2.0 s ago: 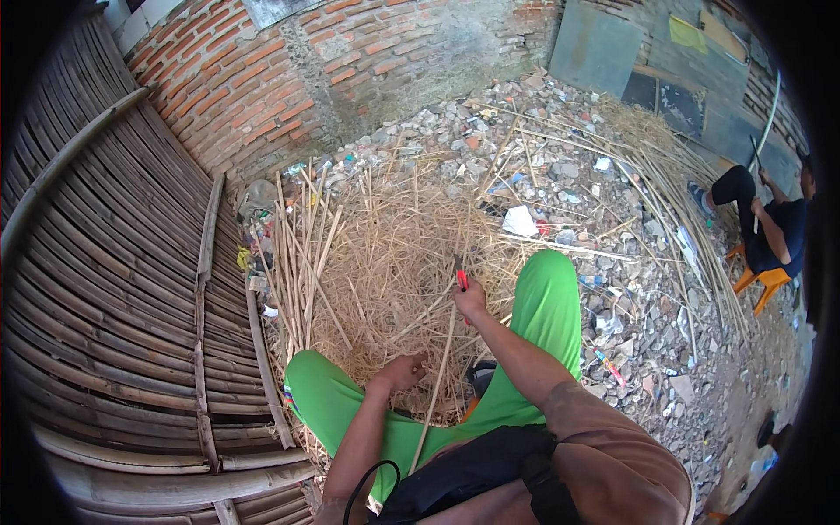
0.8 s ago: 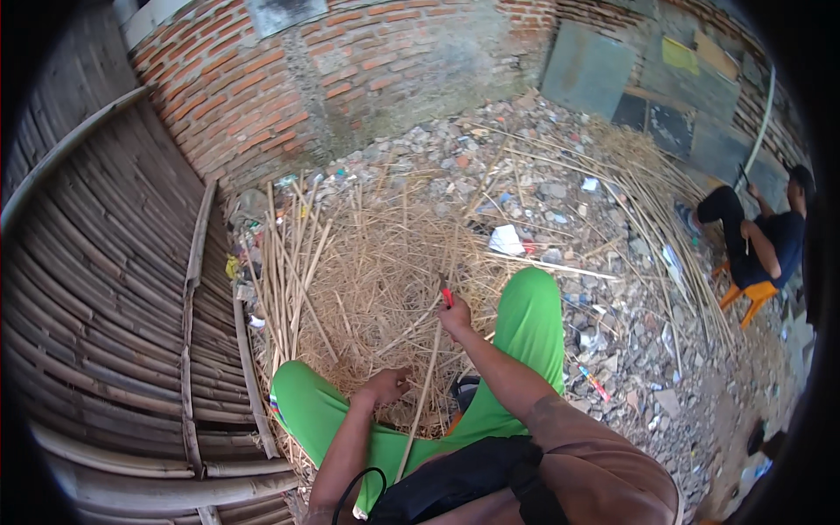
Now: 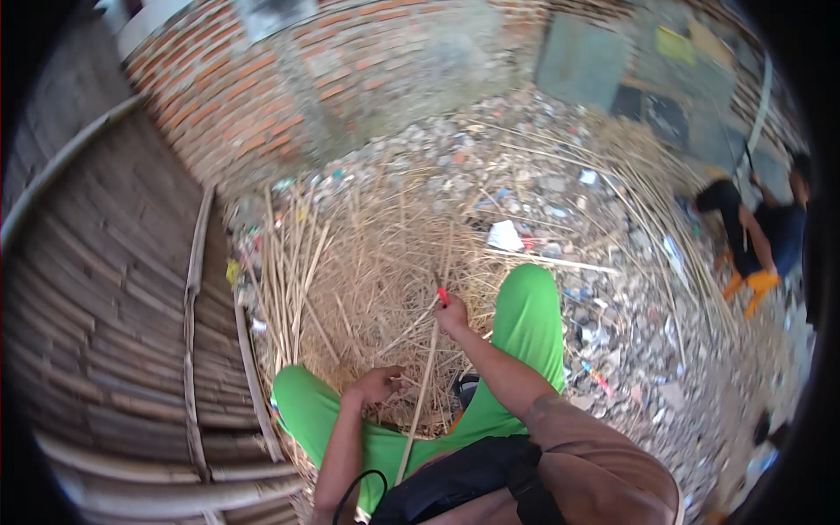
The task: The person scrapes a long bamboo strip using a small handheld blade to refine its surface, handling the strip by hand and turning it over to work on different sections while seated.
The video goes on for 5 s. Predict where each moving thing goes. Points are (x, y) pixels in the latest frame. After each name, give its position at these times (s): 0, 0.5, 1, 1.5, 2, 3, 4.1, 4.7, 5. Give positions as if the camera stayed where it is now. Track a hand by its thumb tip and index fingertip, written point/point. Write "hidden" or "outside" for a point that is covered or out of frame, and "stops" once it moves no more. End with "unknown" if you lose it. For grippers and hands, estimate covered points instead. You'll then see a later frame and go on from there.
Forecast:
long bamboo strip: (432, 352) (409, 352) (423, 342) (420, 341) (434, 343) (423, 346) (415, 355) (420, 350) (423, 355)
red utility knife: (444, 295) (416, 301) (433, 287) (431, 290) (442, 303) (426, 310) (413, 326) (417, 324) (422, 325)
left hand: (396, 385)/(397, 369) (304, 401)/(303, 394) (339, 421)/(355, 420) (302, 401)/(317, 393) (408, 323)/(404, 312) (425, 368)/(426, 364) (422, 377)/(412, 371) (426, 377)/(416, 371) (429, 375)/(418, 371)
right hand: (435, 303)/(438, 302) (420, 305)/(422, 303) (425, 298)/(422, 296) (434, 297)/(436, 289) (438, 309)/(442, 307) (420, 319)/(426, 318) (415, 333)/(422, 330) stops

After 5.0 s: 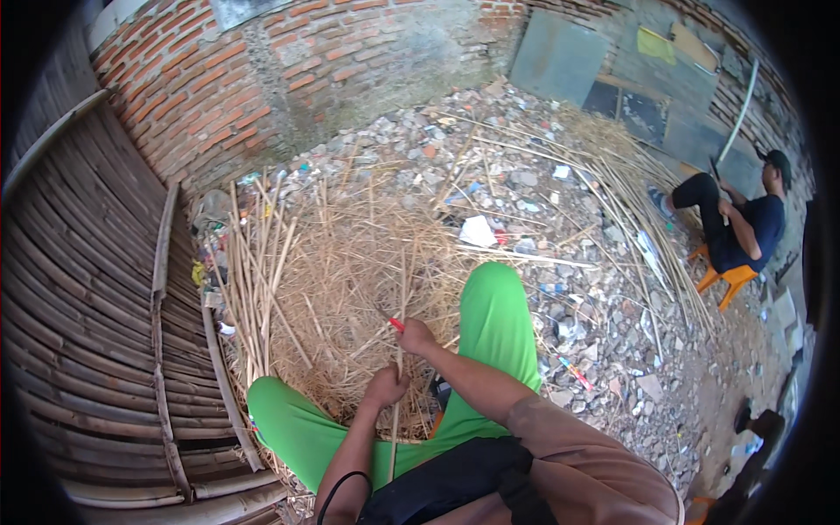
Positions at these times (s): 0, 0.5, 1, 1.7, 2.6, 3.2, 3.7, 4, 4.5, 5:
long bamboo strip: (399, 356) (395, 353) (393, 354) (399, 354) (394, 350) (396, 350) (395, 348) (384, 346) (385, 350) (375, 344)
red utility knife: (396, 324) (390, 323) (389, 324) (395, 323) (399, 310) (399, 312) (401, 313) (395, 322) (388, 321) (382, 316)
left hand: (407, 377)/(395, 373) (399, 367)/(390, 368) (397, 366)/(389, 365) (288, 268)/(280, 235) (370, 348)/(361, 334) (303, 341)/(320, 323) (399, 365)/(400, 359) (387, 365)/(394, 366) (378, 369)/(388, 364) (254, 395)/(243, 386)
right hand: (395, 333)/(403, 328) (391, 334)/(399, 329) (391, 333)/(400, 329) (395, 332)/(404, 329) (390, 320)/(394, 316) (394, 323)/(402, 323) (394, 322)/(399, 322) (387, 332)/(390, 337) (380, 334)/(386, 337) (374, 328)/(377, 332)

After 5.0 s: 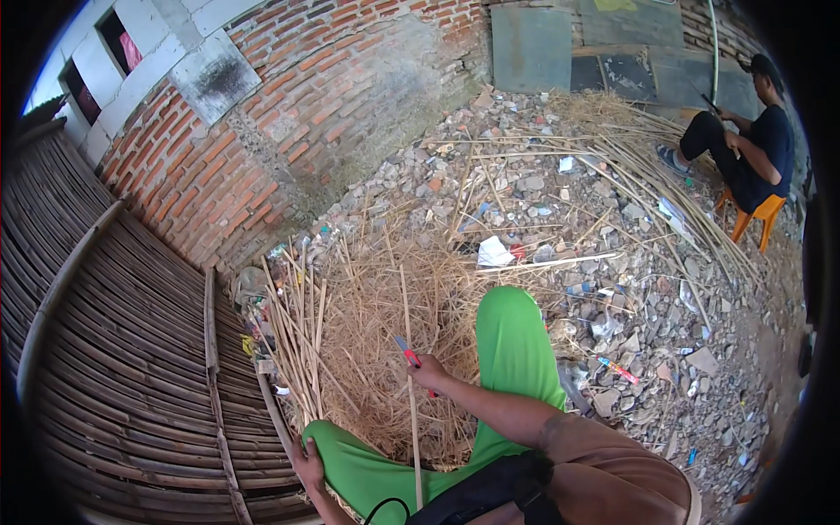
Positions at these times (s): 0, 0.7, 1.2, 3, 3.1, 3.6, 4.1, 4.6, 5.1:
long bamboo strip: (411, 383) (420, 389) (421, 388) (414, 389) (418, 390) (418, 394) (430, 379) (375, 382) (362, 374)
red utility knife: (412, 357) (420, 358) (422, 357) (409, 356) (413, 355) (413, 361) (430, 351) (379, 361) (381, 329)
left hand: (307, 444)/(297, 438) (373, 490)/(372, 482) (391, 485)/(384, 479) (403, 485)/(380, 475) (406, 488)/(383, 477) (401, 499)/(381, 490) (334, 469)/(311, 459) (388, 415)/(378, 401) (375, 403)/(375, 394)
right hand: (406, 369)/(411, 372) (413, 370)/(417, 370) (416, 368)/(418, 368) (406, 369)/(410, 368) (408, 368)/(411, 367) (411, 373)/(416, 373) (422, 362)/(423, 360) (372, 375)/(373, 373) (371, 342)/(373, 335)

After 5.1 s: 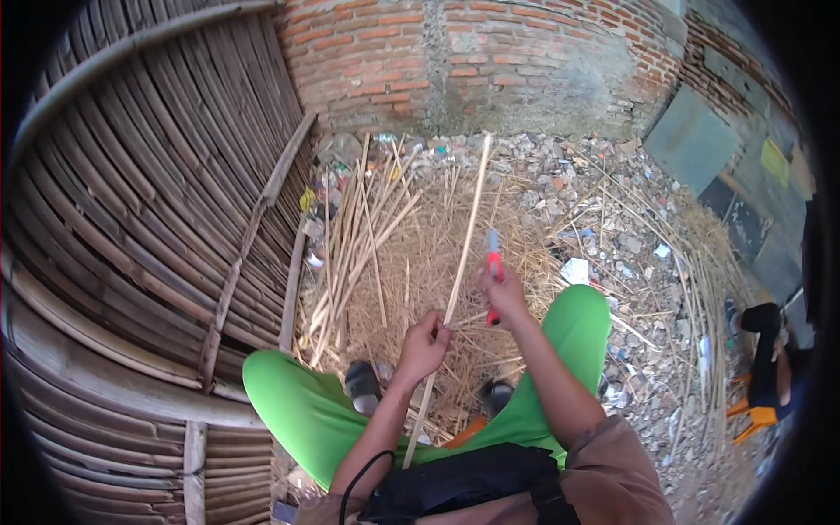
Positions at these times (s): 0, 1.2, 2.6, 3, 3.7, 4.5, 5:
long bamboo strip: (454, 295) (470, 304) (446, 323) (447, 322) (445, 326) stops
red utility knife: (495, 268) (486, 293) (460, 321) (461, 320) (460, 322) (458, 325) (477, 300)
left hand: (448, 329)/(451, 320) (446, 345)/(458, 347) (439, 343)/(448, 344) (437, 347)/(447, 350) (435, 347)/(445, 351) (436, 352)/(442, 355) (439, 355)/(445, 358)
right hand: (480, 273)/(481, 268) (472, 302)/(472, 305) (458, 322)/(460, 319) (461, 318)/(463, 316) (457, 325)/(459, 323) (454, 329)/(458, 328) (471, 306)/(473, 307)

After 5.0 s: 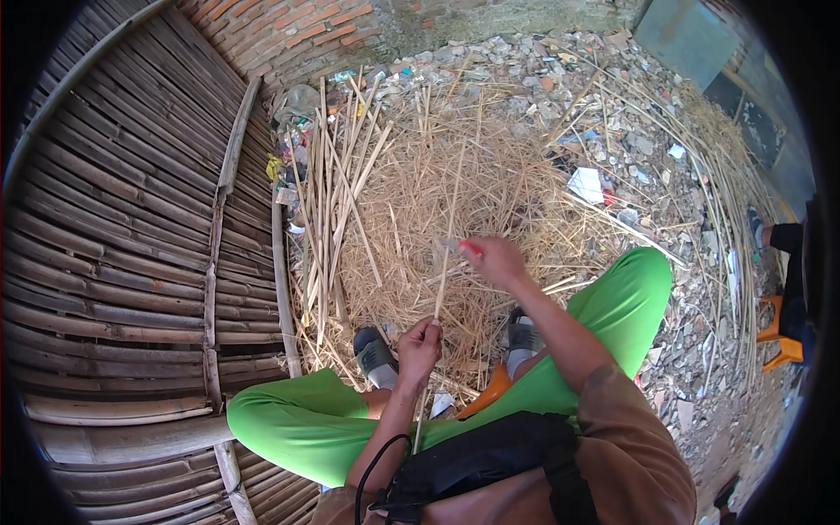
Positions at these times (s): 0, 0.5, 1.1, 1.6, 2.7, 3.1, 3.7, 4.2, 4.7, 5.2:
long bamboo strip: (441, 289) (431, 286) (429, 287) (437, 277) (456, 275) (456, 280) (458, 286) (456, 284) (453, 286) (449, 291)
red utility knife: (467, 247) (446, 285) (445, 280) (462, 255) (473, 253) (473, 254) (476, 254) (473, 253) (468, 261) (463, 264)
left hand: (435, 321)/(443, 322) (424, 318)/(437, 319) (422, 316)/(434, 318) (426, 317)/(439, 318) (439, 299)/(441, 296) (437, 301)/(436, 304) (438, 308)/(449, 304) (456, 323)/(454, 312) (440, 321)/(439, 319) (444, 312)/(453, 313)
right hand: (461, 256)/(465, 255) (444, 291)/(451, 287) (444, 286)/(449, 280) (456, 257)/(464, 260) (452, 269)/(459, 275) (454, 271)/(456, 275) (459, 273)/(449, 271) (451, 272)/(458, 276) (448, 277)/(457, 281) (446, 278)/(450, 282)

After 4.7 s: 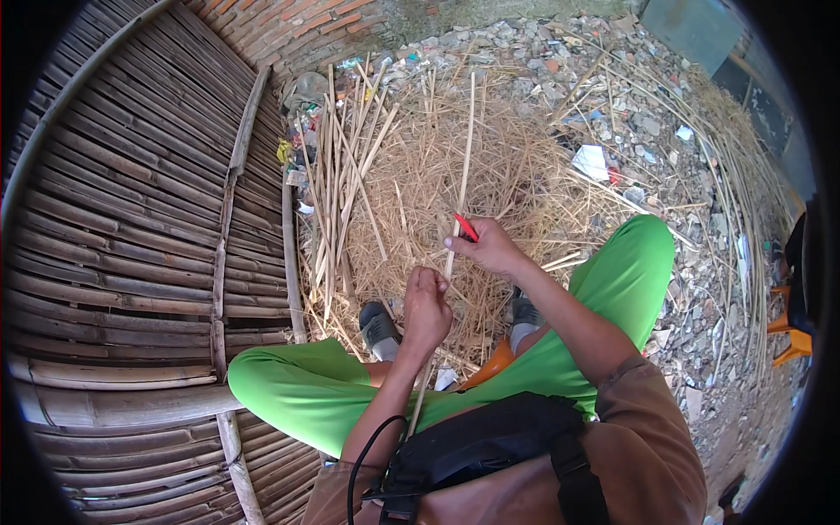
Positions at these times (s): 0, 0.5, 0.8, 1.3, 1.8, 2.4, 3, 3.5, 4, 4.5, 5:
long bamboo strip: (451, 252) (447, 256) (429, 251) (426, 263) (426, 267) (435, 267) (439, 264) (438, 263) (443, 265) stops
red utility knife: (466, 227) (461, 230) (455, 238) (442, 266) (440, 267) (451, 246) (455, 245) (457, 250) (457, 257) (471, 224) (455, 268)
left hand: (438, 286)/(437, 283) (441, 276)/(451, 278) (420, 278)/(427, 276) (414, 281)/(423, 276) (413, 286)/(421, 279) (421, 296)/(427, 282) (427, 299)/(430, 283) (426, 294)/(431, 284) (436, 294)/(439, 290) stops
right hand: (446, 242)/(456, 247) (444, 243)/(449, 248) (448, 243)/(460, 246) (441, 274)/(457, 269) (441, 277)/(455, 270) (448, 258)/(460, 254) (451, 254)/(465, 251) (453, 259)/(464, 257) (460, 250)/(469, 249) (463, 239)/(474, 240) (454, 266)/(467, 263)

